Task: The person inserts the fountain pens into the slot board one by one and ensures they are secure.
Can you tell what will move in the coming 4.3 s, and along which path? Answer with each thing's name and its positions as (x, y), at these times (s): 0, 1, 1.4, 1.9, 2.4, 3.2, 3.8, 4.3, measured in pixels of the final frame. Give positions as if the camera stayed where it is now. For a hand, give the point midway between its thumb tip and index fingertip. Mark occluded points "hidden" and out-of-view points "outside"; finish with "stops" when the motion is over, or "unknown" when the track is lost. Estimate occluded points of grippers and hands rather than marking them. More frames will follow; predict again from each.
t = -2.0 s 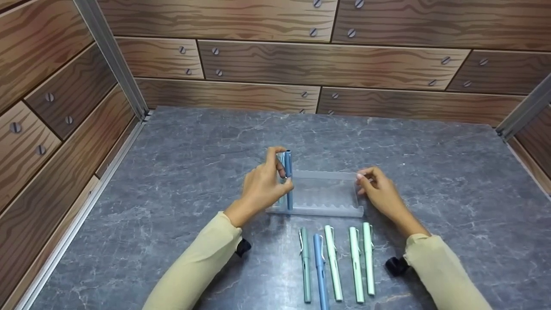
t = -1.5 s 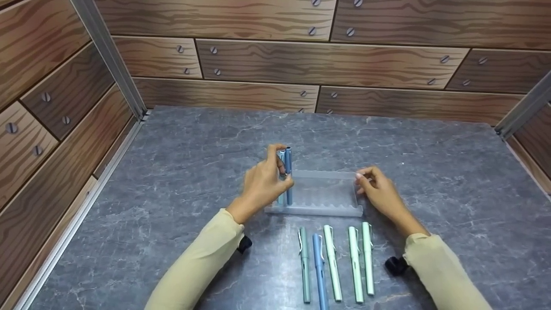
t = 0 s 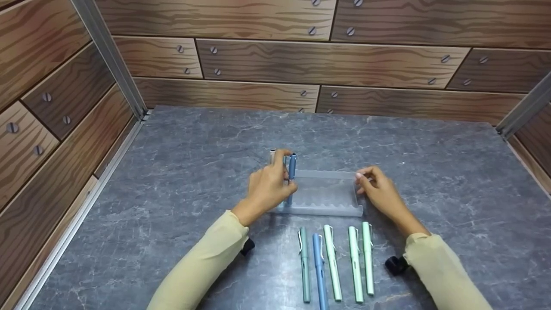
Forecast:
left hand: (299, 171) (299, 168) (300, 169) (305, 181) (309, 201) (312, 227) (312, 240) (311, 241)

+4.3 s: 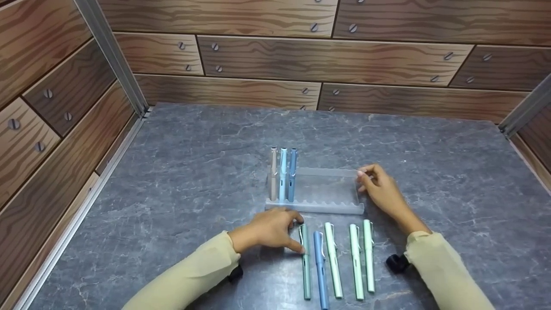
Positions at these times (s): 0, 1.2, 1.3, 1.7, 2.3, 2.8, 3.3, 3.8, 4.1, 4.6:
dark green fountain pen: (306, 262) (308, 259) (308, 259) (307, 258) (308, 259) (308, 258) (306, 257) (301, 250) stops

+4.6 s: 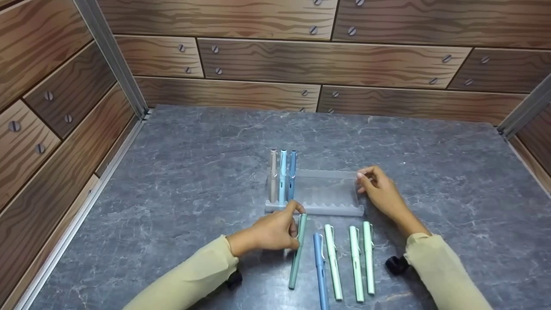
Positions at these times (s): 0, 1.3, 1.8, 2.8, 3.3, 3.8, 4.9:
dark green fountain pen: (298, 251) (295, 253) (298, 242) (302, 204) (301, 191) (301, 183) (300, 176)
left hand: (307, 232) (306, 234) (309, 223) (310, 188) (308, 178) (306, 172) (304, 167)

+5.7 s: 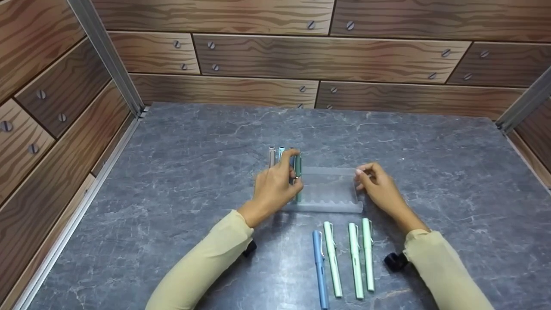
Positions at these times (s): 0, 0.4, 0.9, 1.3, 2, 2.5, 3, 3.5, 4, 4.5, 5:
left hand: (305, 169) (307, 168) (307, 168) (308, 167) (308, 165) (309, 167) (312, 177) (325, 199) (330, 222) (331, 237) (329, 245)

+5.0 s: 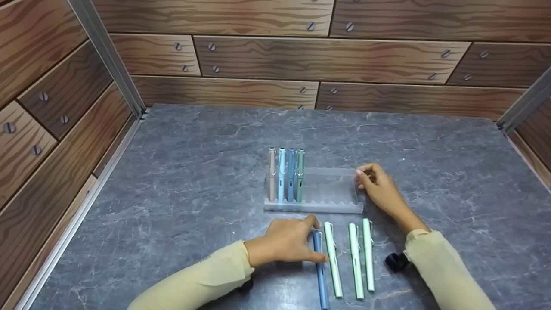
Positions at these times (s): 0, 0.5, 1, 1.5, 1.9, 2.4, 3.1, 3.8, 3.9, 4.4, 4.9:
blue fountain pen: (320, 270) (320, 270) (321, 270) (317, 270) (315, 267) (312, 264) (311, 259) (313, 228) (314, 226) (310, 209) (310, 194)
left hand: (330, 245) (330, 248) (329, 249) (328, 249) (328, 247) (328, 245) (329, 238) (329, 208) (329, 206) (325, 191) (324, 179)

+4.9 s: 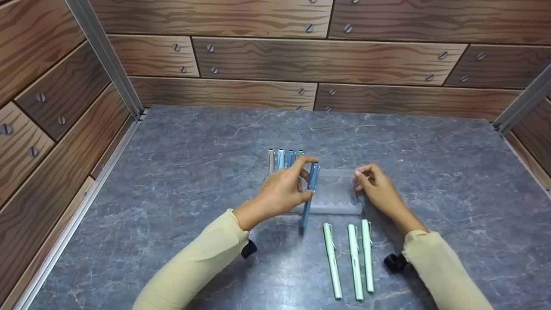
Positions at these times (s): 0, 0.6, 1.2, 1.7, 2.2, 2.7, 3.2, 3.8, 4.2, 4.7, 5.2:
blue fountain pen: (309, 195) (311, 181) stops
left hand: (323, 180) (322, 170) (320, 167) (321, 168) (320, 170) (320, 173) (320, 173) (316, 168) (318, 167) (318, 166) (321, 176)

